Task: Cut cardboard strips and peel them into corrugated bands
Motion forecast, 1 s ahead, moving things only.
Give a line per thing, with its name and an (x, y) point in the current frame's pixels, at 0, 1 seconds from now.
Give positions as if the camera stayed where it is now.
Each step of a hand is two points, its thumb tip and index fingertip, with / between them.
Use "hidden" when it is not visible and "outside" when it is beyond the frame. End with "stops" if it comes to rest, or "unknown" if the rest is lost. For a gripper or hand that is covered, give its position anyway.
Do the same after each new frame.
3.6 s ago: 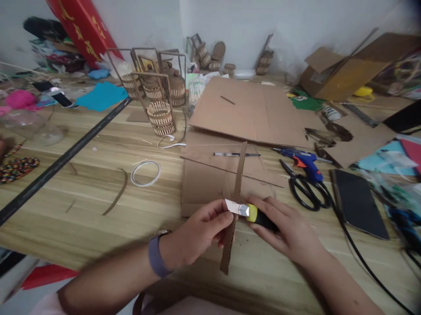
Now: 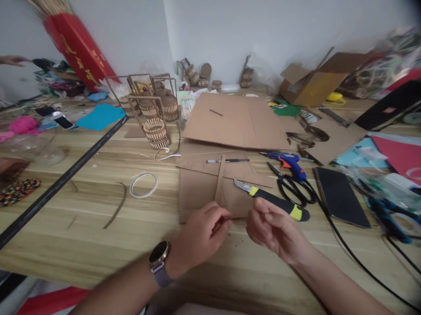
left hand: (226, 220)/(232, 222) (232, 229)/(236, 232)
right hand: (262, 212)/(266, 218) (272, 204)/(275, 212)

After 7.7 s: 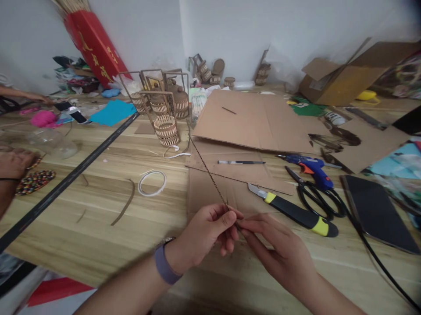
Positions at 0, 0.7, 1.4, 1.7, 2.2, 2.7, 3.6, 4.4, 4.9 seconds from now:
long brown cardboard strip: (215, 186) (216, 189) (224, 196) (225, 195) (228, 194) (227, 192) (224, 191) (215, 189) (225, 192)
left hand: (242, 211)/(240, 220) (244, 215)/(240, 225) (241, 225)/(232, 237) (243, 236)/(240, 242) (234, 235)/(236, 245) (232, 236)/(233, 244) (229, 234)/(227, 240) (230, 230)/(230, 242) (231, 235)/(231, 244)
right hand: (247, 229)/(237, 228) (249, 229)/(247, 240) (250, 228)/(250, 239) (250, 228)/(250, 239) (249, 229)/(247, 239) (247, 230)/(244, 238) (242, 229)/(238, 231) (242, 226)/(240, 235) (247, 228)/(245, 239)

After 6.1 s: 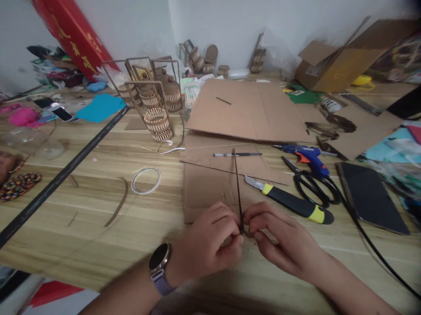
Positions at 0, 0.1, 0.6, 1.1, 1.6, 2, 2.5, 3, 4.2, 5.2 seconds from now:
left hand: (239, 234)/(236, 247) (240, 236)/(235, 249) (244, 233)/(237, 241) (239, 230)/(235, 242) (236, 232)/(230, 244) (240, 228)/(236, 231) (228, 226)/(225, 234) (232, 226)/(228, 235) (242, 228)/(233, 238) (236, 228)/(229, 241)
right hand: (256, 228)/(251, 236) (259, 227)/(255, 237) (248, 232)/(246, 229) (251, 228)/(242, 230) (254, 223)/(253, 230) (252, 227)/(248, 231) (248, 229)/(241, 231) (250, 222)/(245, 222) (255, 222)/(252, 222) (255, 215)/(254, 220)

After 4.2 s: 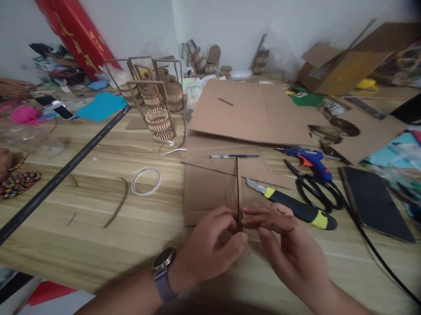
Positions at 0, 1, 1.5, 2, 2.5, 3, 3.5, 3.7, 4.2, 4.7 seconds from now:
left hand: (244, 233)/(234, 243) (238, 232)/(230, 246) (236, 226)/(234, 238) (232, 230)/(227, 242) (243, 233)/(235, 243) (235, 229)/(231, 241) (239, 234)/(231, 247) (242, 232)/(233, 244) (232, 231)/(227, 241) (236, 237)/(229, 248)
right hand: (258, 227)/(254, 227) (257, 220)/(256, 225) (244, 233)/(247, 229) (252, 226)/(246, 228) (260, 223)/(254, 226) (248, 228)/(245, 233) (259, 223)/(252, 226) (257, 228)/(254, 233) (246, 232)/(242, 235) (258, 225)/(252, 226)

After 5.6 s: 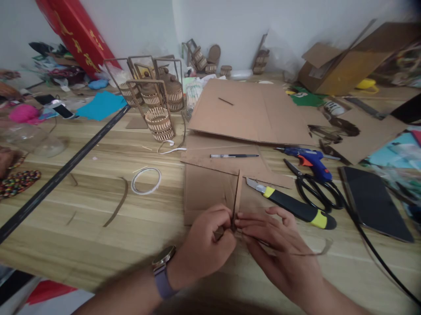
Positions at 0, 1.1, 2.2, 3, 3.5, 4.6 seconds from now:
long brown cardboard strip: (237, 201) (239, 203) (240, 208) (238, 214) (241, 207) (238, 213)
left hand: (227, 233)/(224, 238) (227, 232)/(225, 234) (242, 239)/(231, 242) (233, 245)/(233, 250) (235, 234)/(228, 239) (237, 233)/(229, 239)
right hand: (246, 234)/(240, 234) (241, 231)/(236, 234) (257, 236)/(251, 244) (258, 226)/(251, 228) (249, 238)/(248, 244) (254, 241)/(256, 251)

